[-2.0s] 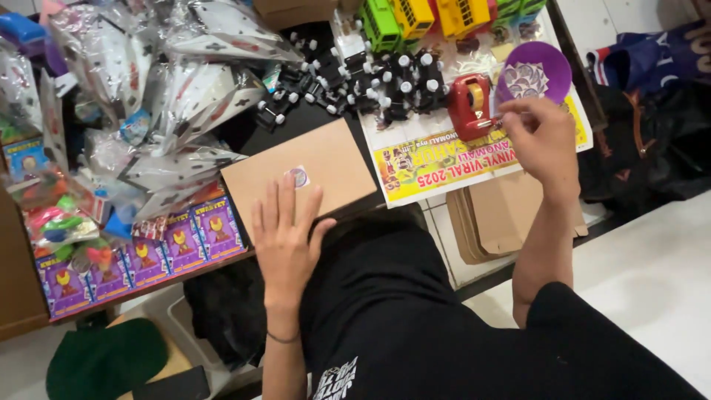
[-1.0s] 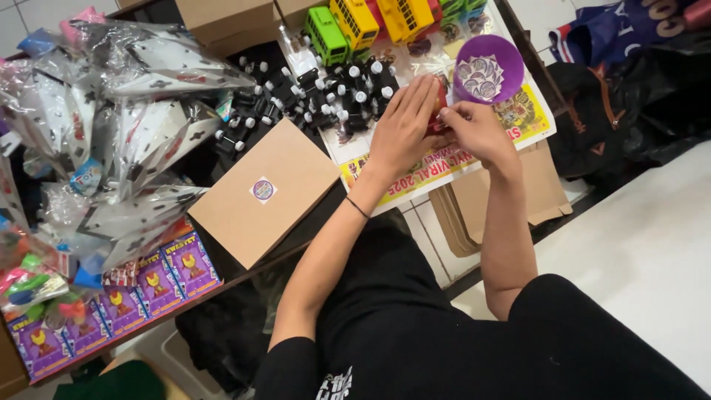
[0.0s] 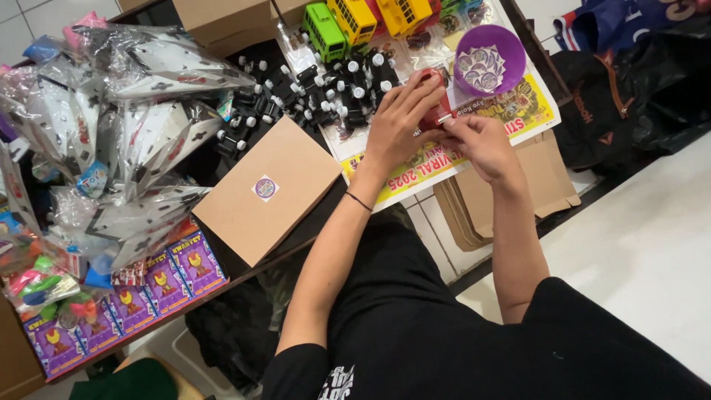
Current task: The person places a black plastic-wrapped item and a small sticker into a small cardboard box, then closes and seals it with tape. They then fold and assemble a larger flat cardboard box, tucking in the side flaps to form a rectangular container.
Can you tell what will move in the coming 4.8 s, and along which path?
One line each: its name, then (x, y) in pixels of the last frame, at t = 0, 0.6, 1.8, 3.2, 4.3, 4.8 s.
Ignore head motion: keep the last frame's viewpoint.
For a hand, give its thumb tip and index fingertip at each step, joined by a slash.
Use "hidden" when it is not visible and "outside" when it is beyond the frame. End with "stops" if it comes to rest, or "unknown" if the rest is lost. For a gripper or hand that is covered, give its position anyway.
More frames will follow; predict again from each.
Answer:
closed cardboard box with round sticker: (265, 189) (265, 189) (265, 189) (262, 227) (256, 241) (271, 250)
strip of clear tape: (447, 122) (447, 119) (451, 120) (340, 197) (325, 209) (318, 188)
left hand: (441, 133)/(443, 89) (440, 132)/(451, 108) (447, 136)/(451, 103) (313, 250)/(283, 214) (246, 276)/(219, 265) (278, 277)/(224, 275)
right hand: (451, 123)/(444, 128) (448, 125)/(442, 129) (447, 127)/(448, 127) (345, 197)/(344, 190) (318, 221)/(324, 190) (315, 199)/(316, 172)

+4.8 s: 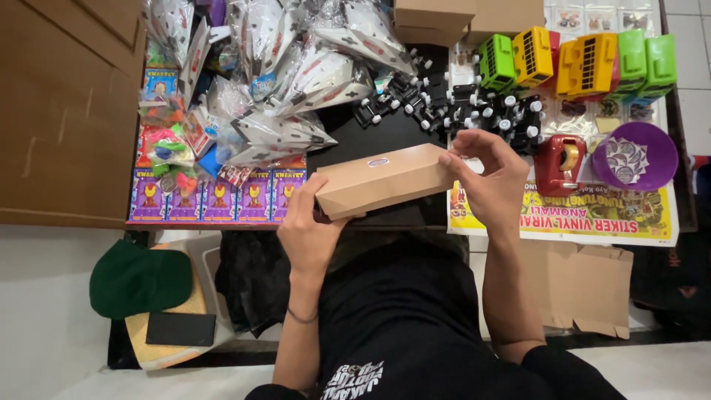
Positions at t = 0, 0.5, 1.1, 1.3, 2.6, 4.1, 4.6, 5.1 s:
closed cardboard box with round sticker: (381, 180) (383, 181) (392, 172) (395, 166) stops
strip of clear tape: (451, 149) (444, 136) (447, 157) (428, 174) (396, 165) (395, 174) hidden hidden
left hand: (366, 208)/(328, 179) (372, 205)/(373, 180) (375, 194)/(376, 172) (375, 191)/(370, 180) (382, 193)/(368, 193) (384, 197)/(369, 197) (383, 196)/(370, 198) (369, 192)/(390, 165)
right hand: (441, 157)/(459, 134) (431, 144)/(445, 126) (445, 161)/(445, 161) (430, 180)/(431, 175) (400, 177)/(402, 157) (399, 188)/(416, 182) (400, 195)/(415, 184) (474, 290)/(468, 288)

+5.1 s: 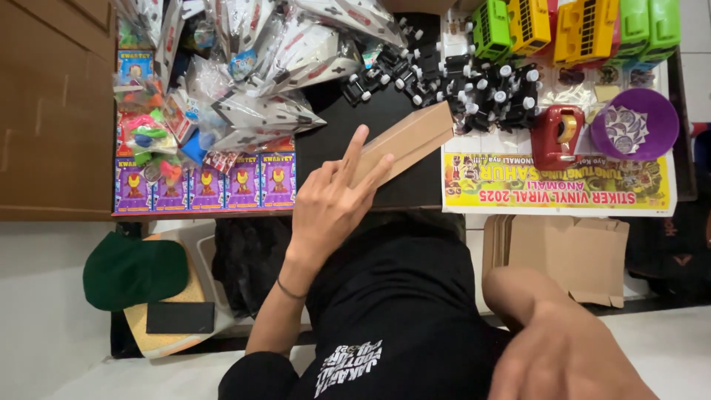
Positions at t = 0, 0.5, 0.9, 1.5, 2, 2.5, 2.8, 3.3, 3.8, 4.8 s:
closed cardboard box with round sticker: (394, 148) (398, 150) (400, 157) (394, 156) (406, 132) (388, 125) (403, 133) outside outside outside
left hand: (368, 179)/(389, 150) (364, 187)/(392, 156) (362, 193)/(396, 169) (376, 185)/(293, 122) (366, 174)/(355, 131) (329, 161)/(350, 118) (345, 165)/(353, 115) (407, 43)/(405, 7) outside (444, 11)/outside
right hand: (475, 275)/(469, 273) (463, 278)/(471, 298) (449, 193)/(454, 127) (442, 183)/(471, 149) (425, 199)/(429, 205) (429, 241)/(435, 199) (477, 159)/(456, 136) outside outside outside

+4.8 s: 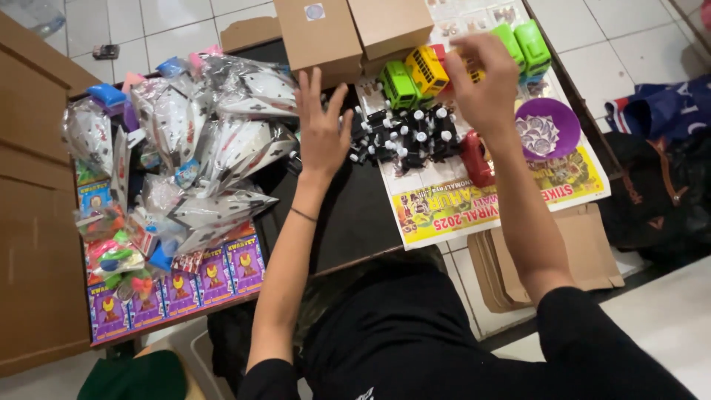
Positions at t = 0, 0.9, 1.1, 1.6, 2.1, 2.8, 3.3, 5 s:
flat die-cut cardboard box blank: (552, 251) (552, 251) (552, 251) (552, 251) (563, 257) (564, 260) (568, 256) hidden
left hand: (349, 112)/(345, 86) (416, 167)/(401, 129) (416, 167)/(409, 124) (438, 170)/(438, 135) (506, 240)/(515, 234) (500, 226)/(512, 217) (502, 229)/(508, 223) (518, 227)/(523, 195)
right hand: (450, 57)/(450, 45) (412, 198)/(410, 194) (413, 195)/(415, 199) (451, 198)/(451, 205) (547, 294)/(547, 303) (539, 291)/(543, 303) (544, 286)/(550, 290) unknown

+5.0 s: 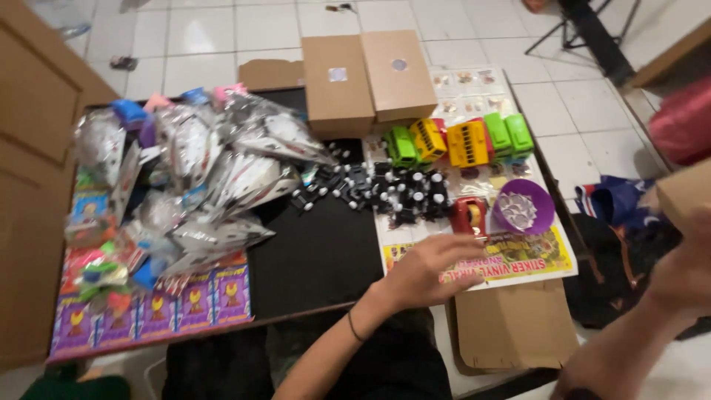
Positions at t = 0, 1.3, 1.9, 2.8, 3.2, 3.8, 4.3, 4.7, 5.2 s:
flat die-cut cardboard box blank: hidden (316, 201) (311, 200) (316, 205) (314, 206) (310, 212) (314, 217) (313, 213) (314, 210)
left hand: (476, 283)/(482, 253) (284, 307)/(235, 286) (316, 290)/(305, 273) (335, 298)/(325, 272) (316, 284)/(299, 264) (342, 288)/(324, 249) (353, 298)/(352, 289) (362, 302)/(349, 282) (373, 307)/(368, 287)

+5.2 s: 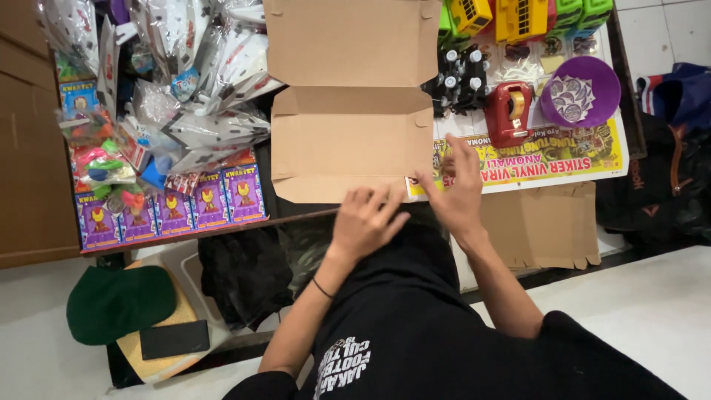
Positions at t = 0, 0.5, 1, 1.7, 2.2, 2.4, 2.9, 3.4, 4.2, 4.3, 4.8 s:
flat die-cut cardboard box blank: (352, 91) (365, 103) (364, 120) (363, 117) (370, 118) (374, 128) (373, 142) (371, 142) (370, 145) (370, 143) (378, 148)
left hand: (405, 211)/(403, 189) (396, 204)/(397, 186) (430, 210)/(405, 186) (430, 211)/(415, 175) (427, 217)/(437, 173) (433, 223)/(443, 182) (434, 218)/(424, 152) (438, 219)/(417, 149) (433, 217)/(414, 148) (423, 209)/(402, 143) (327, 182)/(304, 163)
right hand: (416, 171)/(438, 139) (436, 156)/(446, 139) (417, 176)/(415, 160) (427, 160)/(422, 177) (471, 126)/(459, 131) (436, 147)/(453, 127) (426, 150)/(436, 139) (425, 155)/(428, 135) (414, 168)/(434, 136) (416, 172)/(447, 121) (353, 199)/(334, 166)

